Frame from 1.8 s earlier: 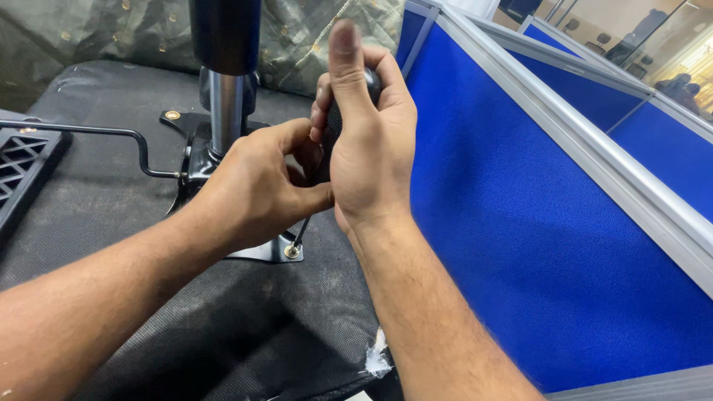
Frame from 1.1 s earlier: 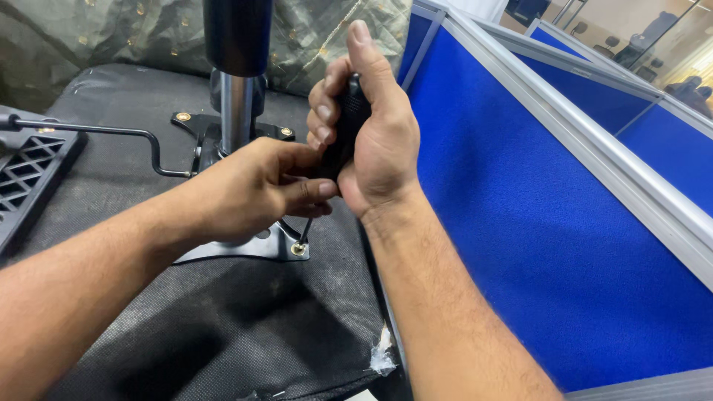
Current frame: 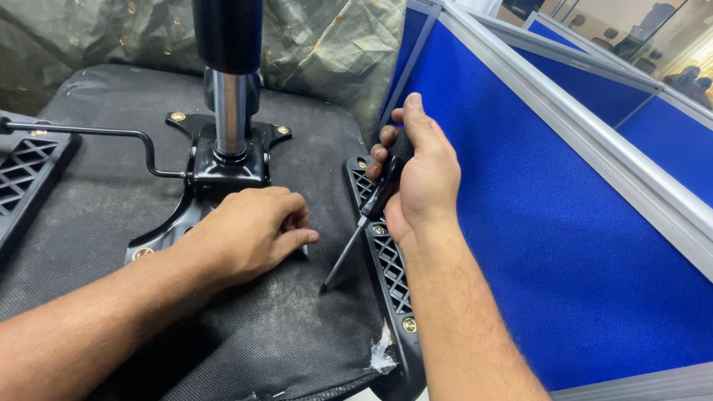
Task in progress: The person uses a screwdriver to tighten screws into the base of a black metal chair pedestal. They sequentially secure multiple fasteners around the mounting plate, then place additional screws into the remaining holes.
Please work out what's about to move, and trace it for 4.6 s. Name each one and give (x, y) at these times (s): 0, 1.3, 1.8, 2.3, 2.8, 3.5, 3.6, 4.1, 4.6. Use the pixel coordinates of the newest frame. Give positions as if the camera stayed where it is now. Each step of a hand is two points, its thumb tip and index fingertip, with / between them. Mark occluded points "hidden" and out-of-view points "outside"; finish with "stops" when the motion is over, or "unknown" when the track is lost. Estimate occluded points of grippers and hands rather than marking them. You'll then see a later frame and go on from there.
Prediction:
black-handled screwdriver: (378, 200) (325, 244) (335, 246) (285, 181) (142, 149) (116, 149) (115, 147) (99, 147) (91, 157)
brass screw with washer: hidden (217, 280) (219, 280) (205, 309) stops
left hand: (315, 236)/(301, 224) (221, 274)/(226, 265) (236, 297)/(225, 274) (159, 230)/(171, 214) (117, 212)/(143, 200) (129, 230)/(140, 220) (131, 232)/(143, 222) (131, 238)/(144, 228) (128, 244)/(132, 235)
right hand: (419, 95)/(397, 115) (301, 183)/(308, 174) (310, 183)/(312, 175) (301, 95)/(272, 74) (147, 86)/(135, 93) (102, 108)/(105, 77) (106, 101)/(104, 70) (74, 40)/(27, 87) (51, 82)/(70, 78)

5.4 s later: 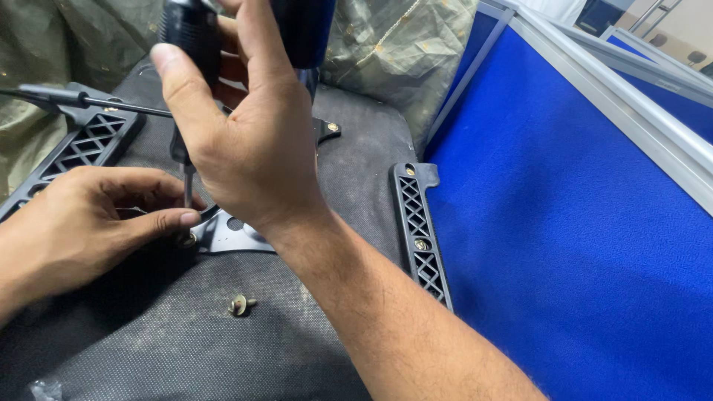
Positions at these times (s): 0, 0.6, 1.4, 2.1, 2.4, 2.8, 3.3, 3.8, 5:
black-handled screwdriver: (182, 128) (183, 127) (186, 105) (187, 125) (194, 130) (186, 112) (190, 131) stops
left hand: (184, 223)/(183, 218) (190, 221)/(182, 218) (179, 252)/(183, 233) (179, 250)/(178, 231) (172, 251)/(182, 233) (173, 253)/(182, 235) (173, 252)/(179, 231) (178, 251)/(182, 232) (181, 252)/(181, 236)
right hand: (154, 52)/(183, 6) (157, 75)/(183, 17) (143, 96)/(181, 17) (164, 78)/(186, 17) (177, 76)/(196, 20) (151, 79)/(174, 28) (121, 89)/(163, 4) (166, 78)/(205, 3) (166, 69)/(176, 3)

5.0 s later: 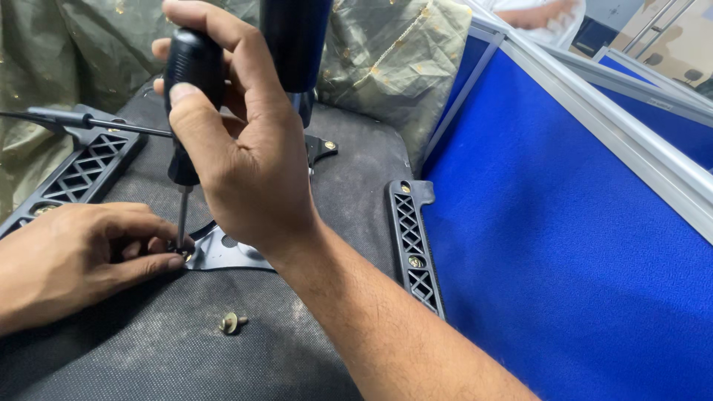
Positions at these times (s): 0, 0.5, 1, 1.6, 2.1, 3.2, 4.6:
black-handled screwdriver: (185, 150) (180, 151) (181, 149) (186, 150) (182, 150) (194, 131) (184, 143)
right hand: (165, 100)/(175, 42) (167, 101)/(167, 40) (142, 96)/(169, 53) (165, 91)/(178, 31) (171, 106)/(182, 43) (151, 102)/(182, 27) (164, 86)/(174, 19)

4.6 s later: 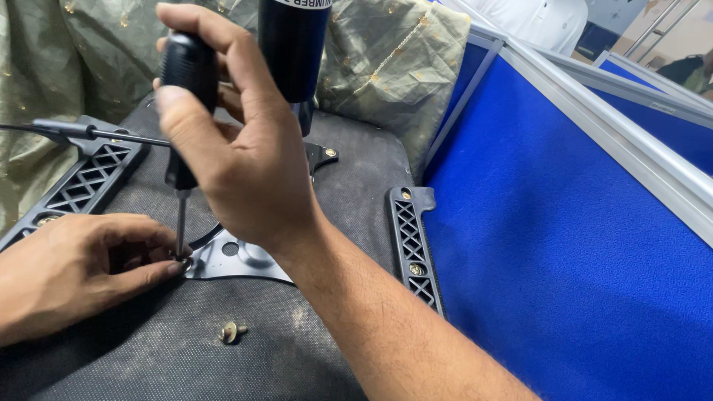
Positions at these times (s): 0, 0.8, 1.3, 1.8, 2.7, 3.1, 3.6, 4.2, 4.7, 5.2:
black-handled screwdriver: (182, 154) (196, 152) (354, 220) (361, 266) (359, 269) (358, 269) (359, 272) (355, 276) (316, 278) (313, 279)
left hand: (170, 275)/(173, 263) (166, 276)/(167, 267) (187, 272)/(177, 262) (201, 269)/(193, 257) (180, 272)/(154, 258) (192, 274)/(167, 260) (184, 249)/(162, 244) (144, 275)/(154, 264) (182, 281)/(187, 262) (188, 262)/(184, 257)
right hand: (163, 99)/(172, 34) (182, 102)/(194, 27) (359, 153)/(366, 119) (324, 206)/(331, 192) (318, 210)/(328, 193) (317, 212)/(327, 194) (317, 212)/(327, 193) (302, 207)/(301, 199) (255, 284)/(268, 262) (243, 265)/(252, 245)

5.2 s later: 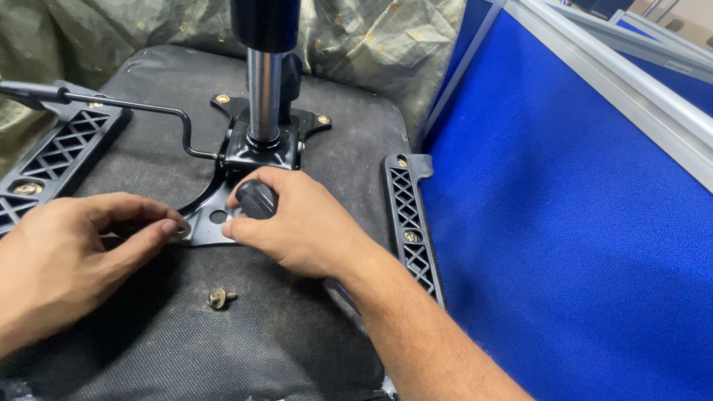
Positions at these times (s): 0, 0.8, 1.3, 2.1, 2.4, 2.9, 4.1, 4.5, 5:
black-handled screwdriver: (301, 245) (290, 264) (298, 267) (294, 278) (294, 282) (352, 223) (389, 87) (358, 36) (348, 35)
brass screw with washer: (180, 228) (205, 218) (223, 202) (224, 218) (212, 221) (123, 209) hidden (112, 236) hidden
left hand: (172, 230)/(170, 225) (195, 229)/(202, 202) (205, 201)/(214, 195) (217, 222)/(233, 198) (199, 222)/(210, 196) (123, 198)/(149, 179) (172, 212)/(177, 182) (231, 147)/(221, 91) (268, 129)/(261, 87)
right hand: (225, 230)/(236, 211) (220, 214)/(233, 201) (234, 197)/(243, 183) (236, 222)/(238, 194) (228, 221)/(236, 200) (345, 138)/(338, 146) (435, 28)/(450, 3) outside outside

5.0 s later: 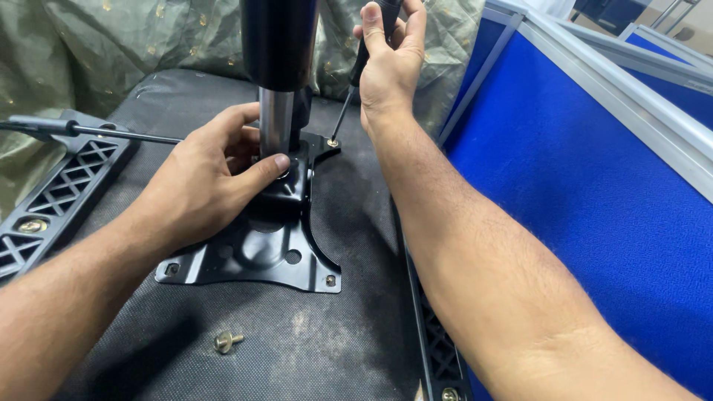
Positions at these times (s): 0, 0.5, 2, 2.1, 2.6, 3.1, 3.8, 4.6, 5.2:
black-handled screwdriver: (361, 62) (359, 64) (362, 61) (362, 62) (343, 60) (366, 67) stops
left hand: (280, 165)/(273, 121) (281, 159)/(271, 132) (278, 162)/(268, 134) stops
right hand: (369, 6)/outside (362, 7)/outside (349, 8)/outside (350, 8)/outside (331, 11)/outside outside outside/(376, 2) outside outside

